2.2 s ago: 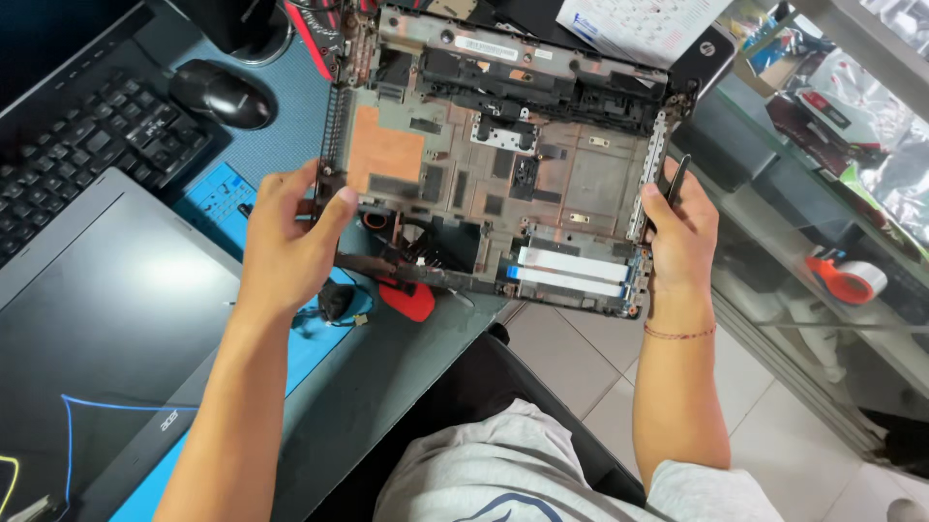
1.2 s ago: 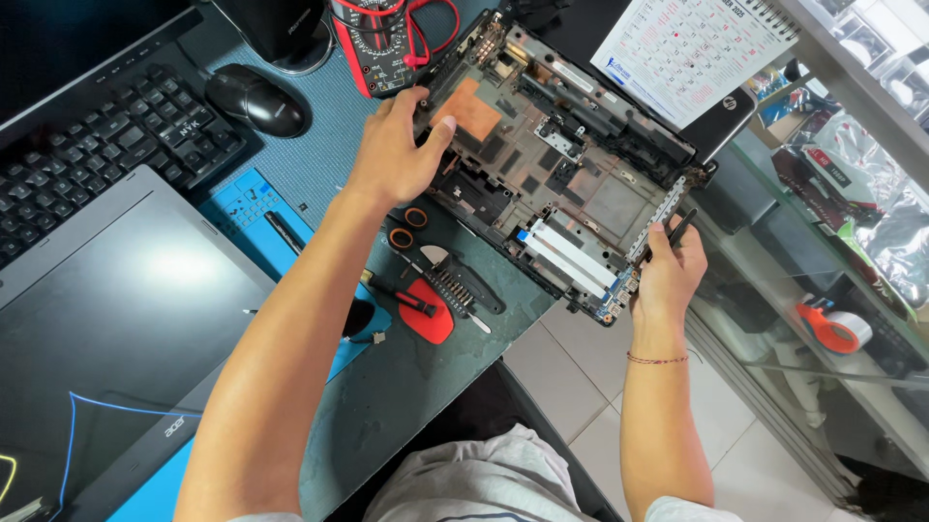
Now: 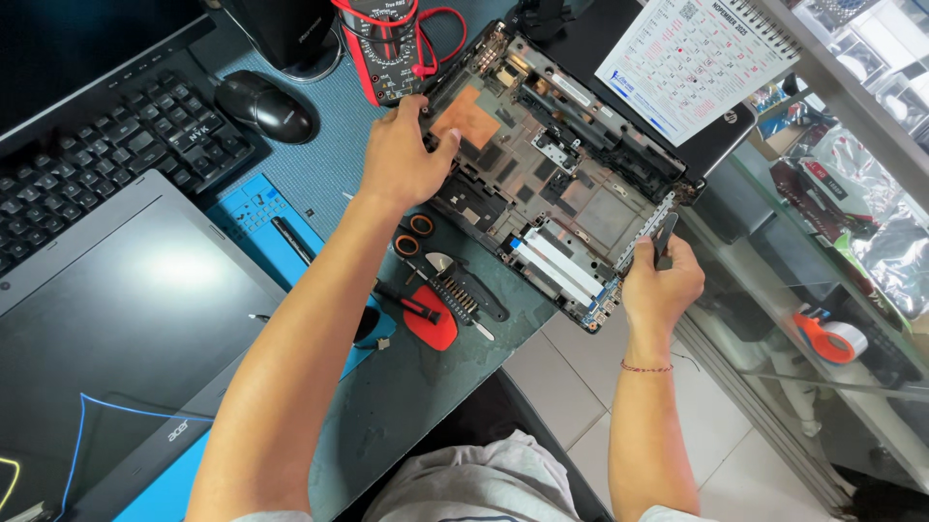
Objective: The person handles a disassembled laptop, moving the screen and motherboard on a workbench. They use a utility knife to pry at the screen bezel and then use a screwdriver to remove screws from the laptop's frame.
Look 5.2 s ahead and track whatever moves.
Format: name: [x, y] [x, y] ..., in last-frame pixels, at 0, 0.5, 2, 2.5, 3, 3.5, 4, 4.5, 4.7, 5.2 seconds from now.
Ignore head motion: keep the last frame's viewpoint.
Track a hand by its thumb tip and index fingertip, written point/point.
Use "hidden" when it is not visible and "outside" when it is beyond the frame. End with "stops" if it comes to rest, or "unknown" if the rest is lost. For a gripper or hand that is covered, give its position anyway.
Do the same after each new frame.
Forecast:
black laptop bottom case: [555, 174] [523, 198] stops
Acer laptop screen assembly: [113, 345] [113, 345] [113, 345] [113, 345] [113, 345] [113, 345] [113, 345] [104, 335] [123, 327] [126, 324]
black tweezers: [665, 236] [661, 246] [355, 201] [357, 222] [398, 181] [364, 186] [357, 158] [328, 190] stops
left hand: [454, 133]/[423, 100] [470, 223]/[425, 186] outside [353, 348]/[330, 299] [395, 291]/[374, 253] [423, 289]/[381, 253] [327, 353]/[335, 350] outside outside outside
right hand: [649, 241]/[645, 238] [651, 263]/[630, 258] [357, 214]/[348, 194] [350, 236]/[341, 211] [393, 198]/[396, 174] [361, 200]/[362, 211] [353, 172]/[365, 170] [280, 268]/[281, 257] [278, 265]/[280, 238] [284, 261]/[274, 249]

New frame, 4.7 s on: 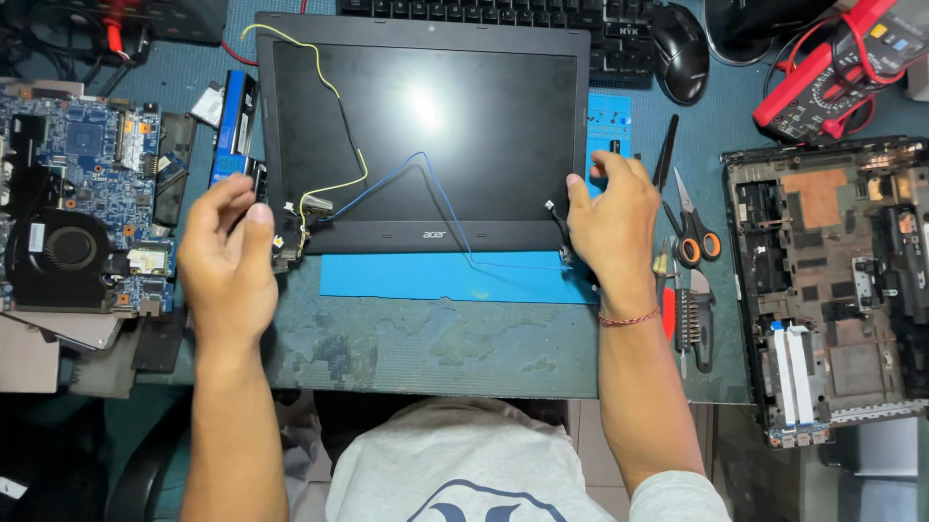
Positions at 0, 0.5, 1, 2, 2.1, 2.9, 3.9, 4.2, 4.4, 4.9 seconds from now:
Acer laptop screen assembly: [428, 136] [429, 136] [439, 133] [447, 139] [448, 142] [450, 151] [458, 146] stops
left hand: [256, 213]/[244, 182] [253, 190]/[257, 158] [249, 186]/[259, 160] [265, 205]/[260, 159] [279, 203]/[266, 158] [247, 157]/[253, 159] [227, 159]/[250, 145] [218, 166]/[245, 151] [215, 167]/[245, 151] [241, 185]/[240, 187]
right hand: [576, 178]/[593, 155] [581, 178]/[578, 161] [581, 182]/[586, 164] [589, 181]/[598, 165] [591, 183]/[597, 167] [595, 193]/[595, 177] [599, 166]/[615, 149] [605, 168]/[625, 150] [606, 166]/[615, 152] [609, 167]/[616, 157]

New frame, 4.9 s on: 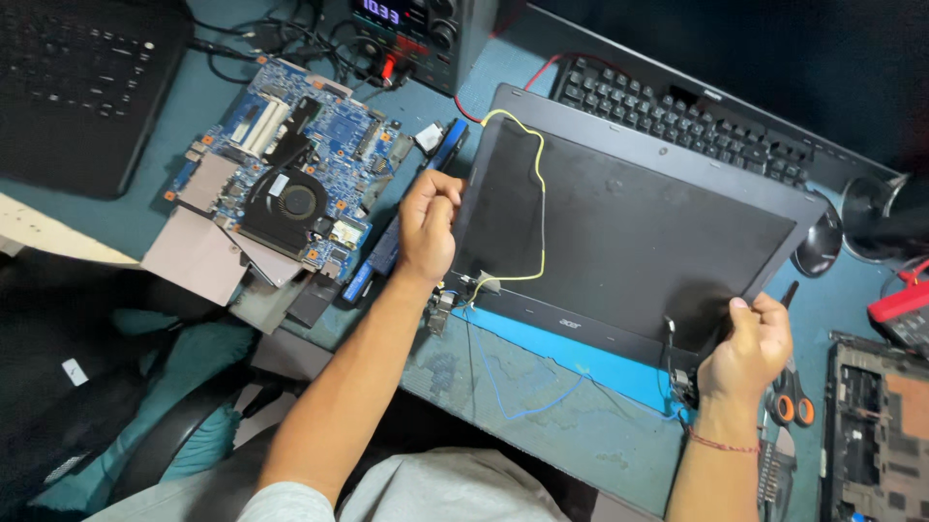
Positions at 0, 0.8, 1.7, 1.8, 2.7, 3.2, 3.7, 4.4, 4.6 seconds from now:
Acer laptop screen assembly: [624, 235] [622, 241] [635, 250] [635, 249] [610, 256] [600, 254] [594, 275] stops
left hand: [448, 204]/[452, 206] [474, 185]/[453, 219] [476, 198]/[455, 208] [476, 197]/[455, 207] [466, 210]/[471, 207] [480, 209]/[474, 197] [478, 229]/[468, 219] [484, 248]/[463, 226] [495, 245]/[465, 219]
right hand: [739, 303]/[748, 297] [738, 304]/[742, 300] [746, 316]/[759, 315] [747, 316]/[758, 315] [731, 324]/[726, 324] [720, 320]/[722, 317] [714, 335]/[716, 339] [707, 330]/[715, 335] [714, 334]/[714, 335]

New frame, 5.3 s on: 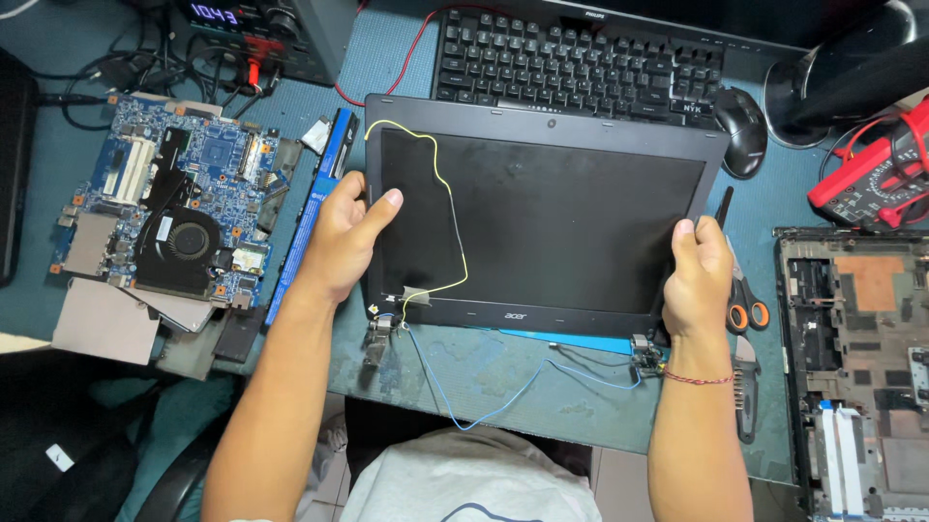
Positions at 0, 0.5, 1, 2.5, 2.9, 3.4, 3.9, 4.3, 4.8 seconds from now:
left hand: [398, 194]/[395, 191] [379, 91]/[424, 100] [376, 84]/[432, 102] [353, 229]/[355, 199] [355, 235]/[365, 206] stops
right hand: [691, 226]/[677, 238] [690, 229]/[678, 242] [682, 223]/[678, 257] [546, 309]/[550, 298] [406, 347]/[412, 301] [386, 363]/[391, 309] [399, 368]/[374, 366] [426, 364]/[377, 364] [427, 355]/[416, 326]

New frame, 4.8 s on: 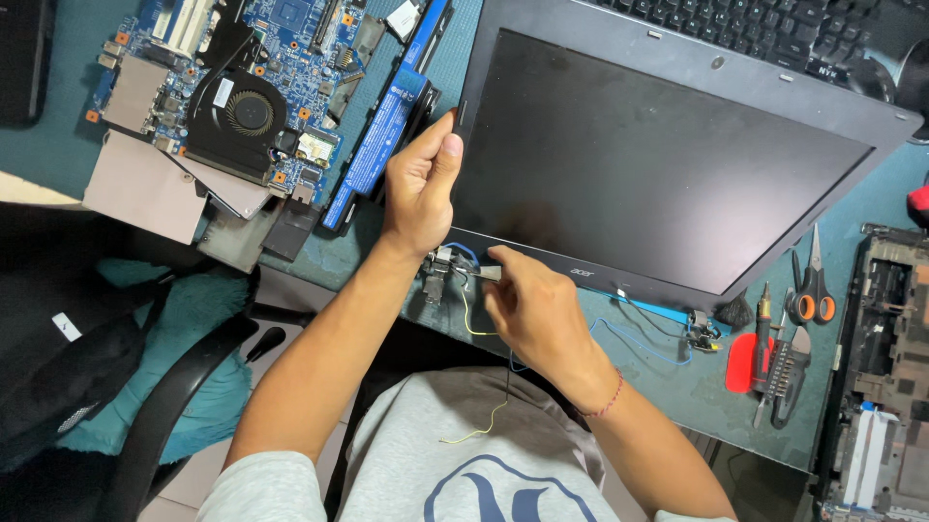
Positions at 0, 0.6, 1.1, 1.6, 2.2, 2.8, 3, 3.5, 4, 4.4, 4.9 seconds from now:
Acer laptop screen assembly: [656, 167] [661, 170] [662, 173] [646, 231] [602, 268] [599, 176] [596, 175] [594, 182] [599, 191] [592, 185] [587, 188]
short black power jack cable: [658, 326] [658, 326] [658, 326] hidden hidden hidden hidden hidden hidden hidden [718, 358]
left hand: [448, 142]/[463, 112] [458, 139]/[479, 118] [455, 146]/[455, 181] [480, 172]/[484, 141] [439, 232]/[459, 202] [458, 133]/[471, 111] [456, 129]/[469, 107] [466, 144]/[467, 108] [457, 144]/[466, 116] [450, 145]/[453, 119] [449, 150]/[449, 124]
right hand: [492, 287]/[488, 255] [551, 384]/[547, 356] [819, 263]/[878, 246] [768, 283]/[767, 261] [741, 306]/[734, 282] [728, 231]/[736, 218] [724, 233]/[738, 223] [734, 240]/[742, 228] [738, 244]/[747, 233] [779, 261]/[787, 250] [714, 377]/[708, 341]

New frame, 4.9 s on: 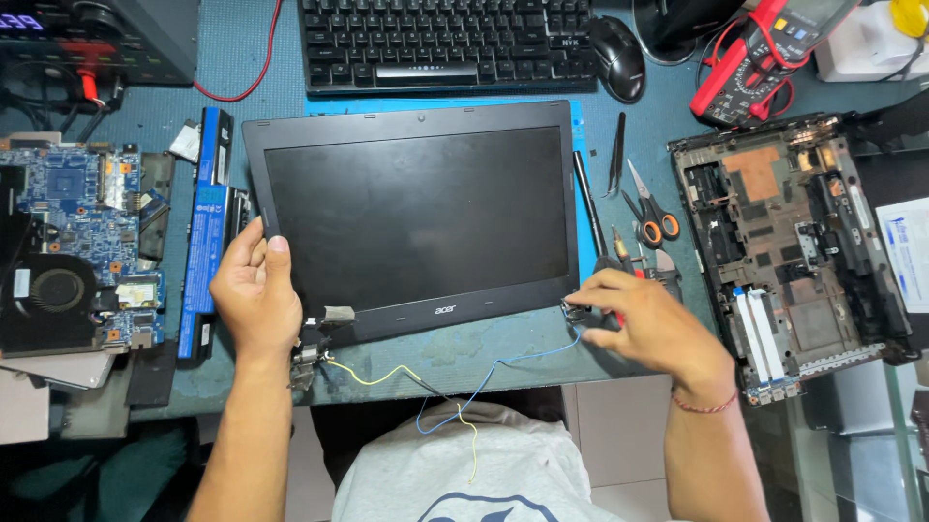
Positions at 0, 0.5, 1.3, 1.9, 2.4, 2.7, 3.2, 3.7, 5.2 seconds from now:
short black power jack cable: [595, 313] [585, 319] [579, 309] [589, 304] [641, 124] stops
right hand: [590, 333]/[572, 305] [575, 323]/[565, 314] [558, 326]/[564, 321] [586, 319]/[558, 306] [350, 364]/[339, 346] [323, 369]/[327, 349] [305, 377]/[292, 369] [307, 380]/[301, 363] [338, 370]/[315, 367]

